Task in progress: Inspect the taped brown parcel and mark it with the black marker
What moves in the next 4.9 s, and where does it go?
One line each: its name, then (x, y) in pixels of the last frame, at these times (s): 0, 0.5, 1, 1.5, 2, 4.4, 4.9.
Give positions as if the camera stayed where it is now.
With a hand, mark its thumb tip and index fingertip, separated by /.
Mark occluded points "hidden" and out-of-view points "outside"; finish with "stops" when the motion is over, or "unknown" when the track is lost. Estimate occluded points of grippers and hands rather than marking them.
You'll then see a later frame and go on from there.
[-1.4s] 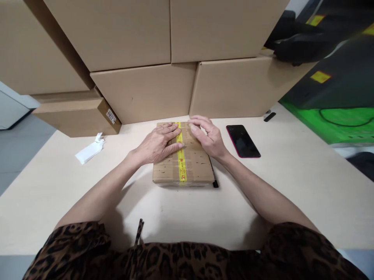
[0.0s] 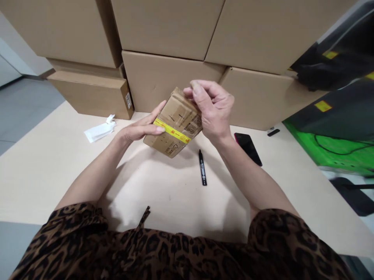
brown parcel with yellow tape: (174, 124) (164, 114) (170, 107) (176, 108) (176, 109) (190, 123) (190, 121)
right hand: (189, 89)/(178, 83) (177, 97)/(175, 73) (167, 147)/(180, 103) (175, 146)/(192, 103) (180, 145)/(193, 107) (215, 106)/(205, 98) (213, 156)/(204, 154)

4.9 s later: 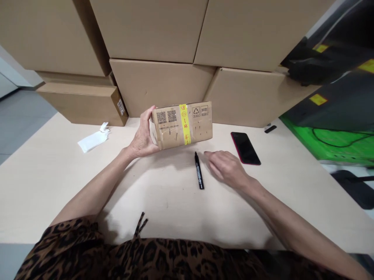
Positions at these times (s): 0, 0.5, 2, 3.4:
brown parcel with yellow tape: (183, 125) (183, 123) (190, 118) (186, 118)
black marker: (199, 171) (203, 167) (214, 160) (212, 177)
left hand: (167, 154)/(153, 108) (167, 152)/(153, 105) (182, 152)/(156, 109) (178, 155)/(160, 110)
right hand: (210, 159)/(201, 157) (206, 170)/(200, 172) (191, 145)/(186, 148) (234, 145)/(256, 138)

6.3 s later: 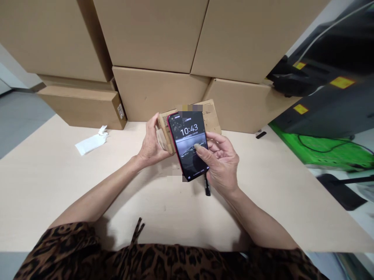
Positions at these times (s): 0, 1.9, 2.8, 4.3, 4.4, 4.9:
brown parcel with yellow tape: (190, 124) (186, 123) (188, 124) (195, 127) (197, 126) (190, 128)
black marker: (207, 183) (207, 183) (211, 167) hidden hidden (222, 149)
smartphone with red case: (189, 145) (241, 148) (239, 151) stops
left hand: (181, 152)/(160, 114) (178, 156)/(159, 113) (179, 155)/(157, 113) (182, 159)/(167, 115) (183, 162)/(170, 115) (173, 137)/(175, 123)
right hand: (195, 147)/(203, 134) (238, 144)/(243, 147) (209, 168)/(206, 157) unknown

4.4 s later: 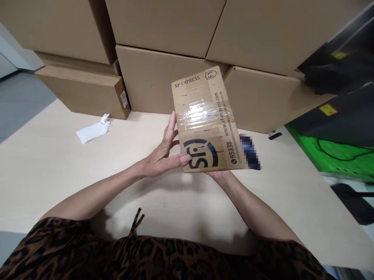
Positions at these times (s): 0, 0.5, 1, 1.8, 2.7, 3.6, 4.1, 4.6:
brown parcel with yellow tape: (207, 121) (198, 122) (185, 122) (197, 132) (203, 117) (191, 132) (186, 114) (195, 125)
left hand: (189, 161)/(177, 106) (179, 131)/(181, 116) (161, 120)/(176, 126) (165, 125)/(182, 135) unknown
right hand: (218, 137)/(199, 139) (215, 143)/(210, 139) (218, 152)/(212, 123) (226, 141)/(225, 117) (205, 155)/(252, 113) (203, 159)/(236, 136) (233, 134)/(221, 117) (218, 141)/(211, 121)

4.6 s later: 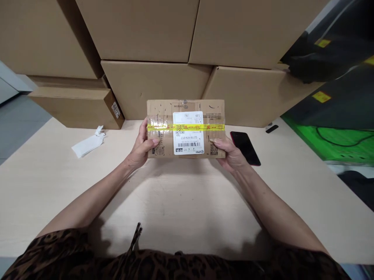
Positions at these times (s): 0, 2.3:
brown parcel with yellow tape: (186, 129) (199, 132)
left hand: (159, 139)/(154, 116) (172, 171)/(154, 115)
right hand: (209, 142)/(203, 122) (214, 159)/(212, 130)

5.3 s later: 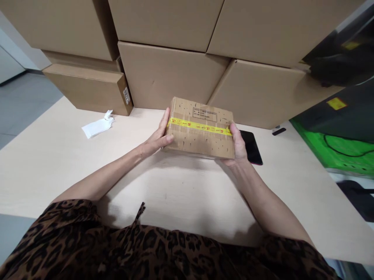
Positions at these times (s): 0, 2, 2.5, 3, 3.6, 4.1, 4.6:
brown parcel with yellow tape: (200, 129) (189, 126) (189, 129) (187, 128) stops
right hand: (230, 121)/(209, 122) (214, 145)/(232, 105) (214, 134)/(216, 115) (213, 134)/(214, 114) (219, 140)/(211, 113) unknown

